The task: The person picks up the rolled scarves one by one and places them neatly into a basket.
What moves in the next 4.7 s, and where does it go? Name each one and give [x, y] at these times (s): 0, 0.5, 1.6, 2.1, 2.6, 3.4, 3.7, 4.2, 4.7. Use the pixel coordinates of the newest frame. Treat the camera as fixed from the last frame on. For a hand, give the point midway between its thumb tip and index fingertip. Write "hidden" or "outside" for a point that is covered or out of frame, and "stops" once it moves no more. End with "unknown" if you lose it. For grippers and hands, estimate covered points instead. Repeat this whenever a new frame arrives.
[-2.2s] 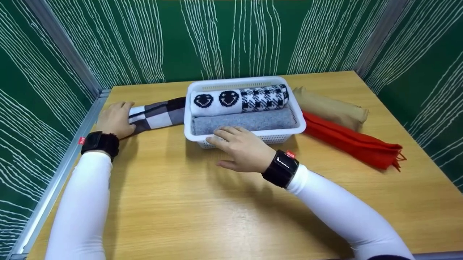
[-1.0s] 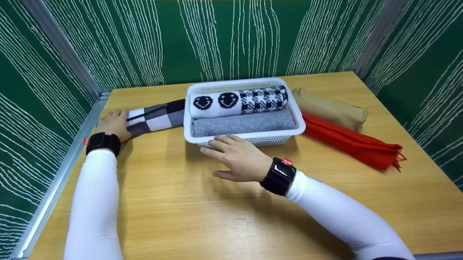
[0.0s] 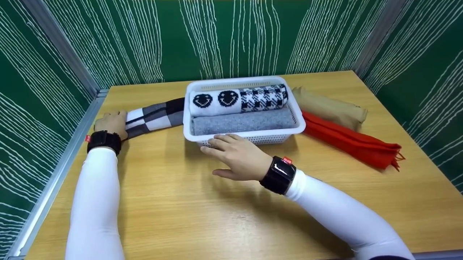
black, white and gray checkered rolled scarf: [145, 119] [142, 124] [138, 135] [140, 141] [141, 146] [143, 152] [143, 154] [144, 157] [145, 159]
left hand: [134, 123] [129, 128] [123, 139] [124, 143] [126, 143] [128, 146] [127, 148] [130, 148] [132, 148]
right hand: [216, 160] [216, 160] [208, 163] [204, 166] [199, 172] [183, 174] [178, 171] [176, 166] [173, 161]

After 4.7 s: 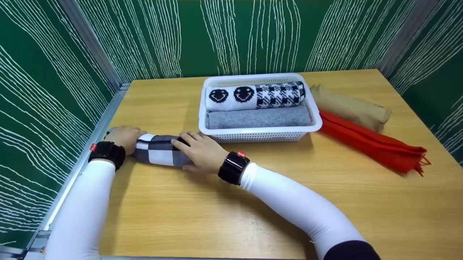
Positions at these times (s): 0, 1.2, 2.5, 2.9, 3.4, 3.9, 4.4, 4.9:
black, white and gray checkered rolled scarf: [161, 150] [160, 150] [159, 150] [157, 147] [155, 144] [155, 139] [157, 135] [164, 133]
left hand: [150, 140] [143, 141] [141, 139] [139, 136] [138, 131] [138, 126] [139, 122] [146, 120]
right hand: [187, 154] [192, 149] [194, 147] [193, 146] [192, 145] [192, 144] [198, 137] [206, 137]

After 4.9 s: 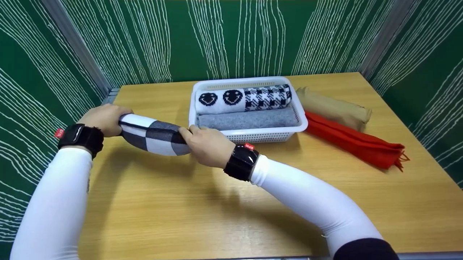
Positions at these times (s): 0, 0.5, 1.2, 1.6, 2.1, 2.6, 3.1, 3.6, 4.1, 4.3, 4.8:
black, white and gray checkered rolled scarf: [155, 136] [158, 134] [160, 129] [167, 123] [174, 121] [182, 116] [191, 112] [195, 111] [200, 108] [202, 108] [206, 104]
left hand: [136, 124] [140, 123] [139, 119] [144, 116] [152, 115] [159, 111] [168, 110] [171, 107] [175, 105] [176, 104] [179, 101]
right hand: [196, 140] [200, 138] [202, 131] [208, 127] [215, 120] [228, 112] [237, 108] [243, 106] [249, 103] [251, 104] [258, 101]

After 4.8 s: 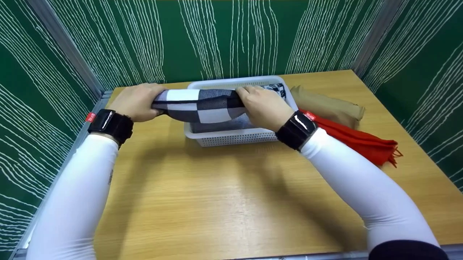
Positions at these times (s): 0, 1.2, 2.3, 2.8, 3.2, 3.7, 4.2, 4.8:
black, white and gray checkered rolled scarf: [200, 105] [212, 97] [222, 93] [226, 89] [230, 87] [235, 84] [239, 81] [240, 78]
left hand: [174, 103] [184, 95] [194, 91] [198, 86] [201, 84] [205, 81] [209, 78] [212, 76]
right hand: [252, 101] [266, 90] [275, 85] [281, 79] [285, 77] [289, 73] [292, 72] [291, 67]

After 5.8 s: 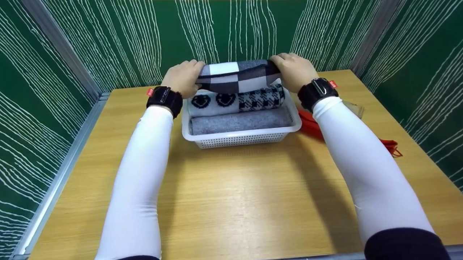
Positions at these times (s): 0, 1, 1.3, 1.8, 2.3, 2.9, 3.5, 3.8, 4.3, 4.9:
left hand: [212, 74] [214, 77] [214, 79] [216, 83] [217, 82] [218, 80] [214, 81] [214, 84] [215, 82] [219, 81]
right hand: [287, 66] [286, 68] [285, 72] [284, 74] [283, 78] [278, 76] [276, 76] [276, 74] [276, 74] [282, 71]

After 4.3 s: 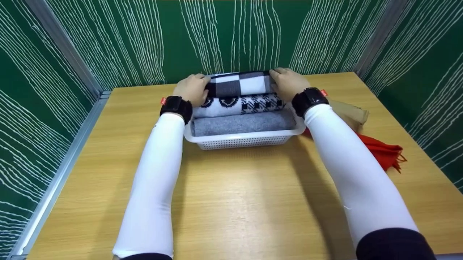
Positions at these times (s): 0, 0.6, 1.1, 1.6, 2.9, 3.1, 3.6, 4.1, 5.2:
left hand: [218, 83] [222, 83] [229, 86] [231, 90] [238, 108] [242, 110] [250, 118] [258, 123] [265, 130]
right hand: [280, 77] [286, 74] [289, 76] [292, 80] [299, 96] [302, 97] [311, 101] [322, 109] [338, 131]

